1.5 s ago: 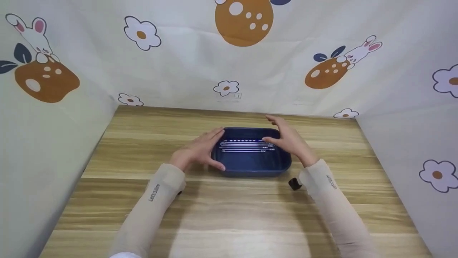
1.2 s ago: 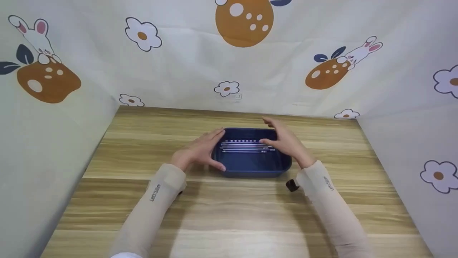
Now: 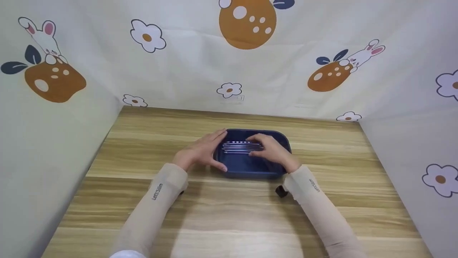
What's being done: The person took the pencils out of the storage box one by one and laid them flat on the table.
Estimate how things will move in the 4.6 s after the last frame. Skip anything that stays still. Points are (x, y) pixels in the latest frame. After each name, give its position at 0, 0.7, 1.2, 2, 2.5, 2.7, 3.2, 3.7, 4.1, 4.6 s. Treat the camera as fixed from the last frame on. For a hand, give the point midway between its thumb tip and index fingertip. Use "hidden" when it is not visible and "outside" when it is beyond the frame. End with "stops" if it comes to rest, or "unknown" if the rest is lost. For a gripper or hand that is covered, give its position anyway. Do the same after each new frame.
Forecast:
short dark blue pencil: (245, 153) (245, 153) (246, 156) (254, 154) (270, 149) (284, 147) (306, 146) (317, 146) (318, 149) (317, 152)
right hand: (246, 148) (240, 155) (243, 159) (252, 156) (271, 151) (281, 150) (303, 148) (314, 147) (315, 150) (315, 154)

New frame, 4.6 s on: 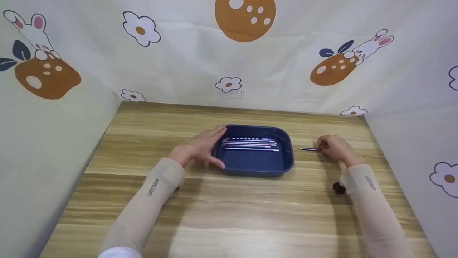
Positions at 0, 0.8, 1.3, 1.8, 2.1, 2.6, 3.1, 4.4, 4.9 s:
right hand: (317, 151) (312, 145) (302, 142) (286, 141) (274, 143) (255, 146) (251, 150) (255, 154) (261, 152)

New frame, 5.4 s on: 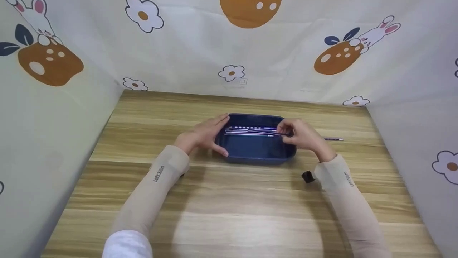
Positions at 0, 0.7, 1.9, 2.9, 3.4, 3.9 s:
long purple pencil: (278, 133) (309, 135) (325, 144) stops
right hand: (279, 138) (310, 140) (325, 145) (325, 142) (319, 139) (307, 136)

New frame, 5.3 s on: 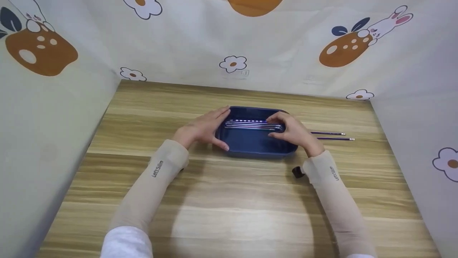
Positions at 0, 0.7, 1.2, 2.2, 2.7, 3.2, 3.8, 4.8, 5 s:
light blue pencil: (250, 128) (250, 128) (250, 129) (251, 135) (256, 133) (271, 133) (299, 132) (330, 139) (329, 142)
right hand: (265, 130) (252, 133) (252, 135) (254, 138) (261, 136) (275, 136) (302, 135) (333, 143) (334, 147)

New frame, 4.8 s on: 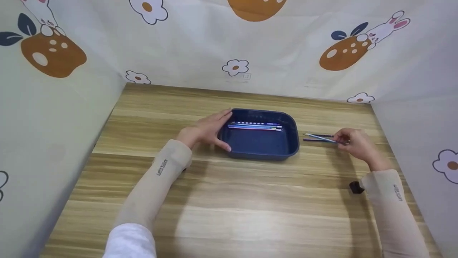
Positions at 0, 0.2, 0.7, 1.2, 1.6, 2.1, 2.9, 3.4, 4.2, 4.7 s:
right hand: (334, 145) (335, 149) (335, 153) (334, 149) (333, 147) (331, 145) (314, 136) (296, 130) (263, 131) (259, 133)

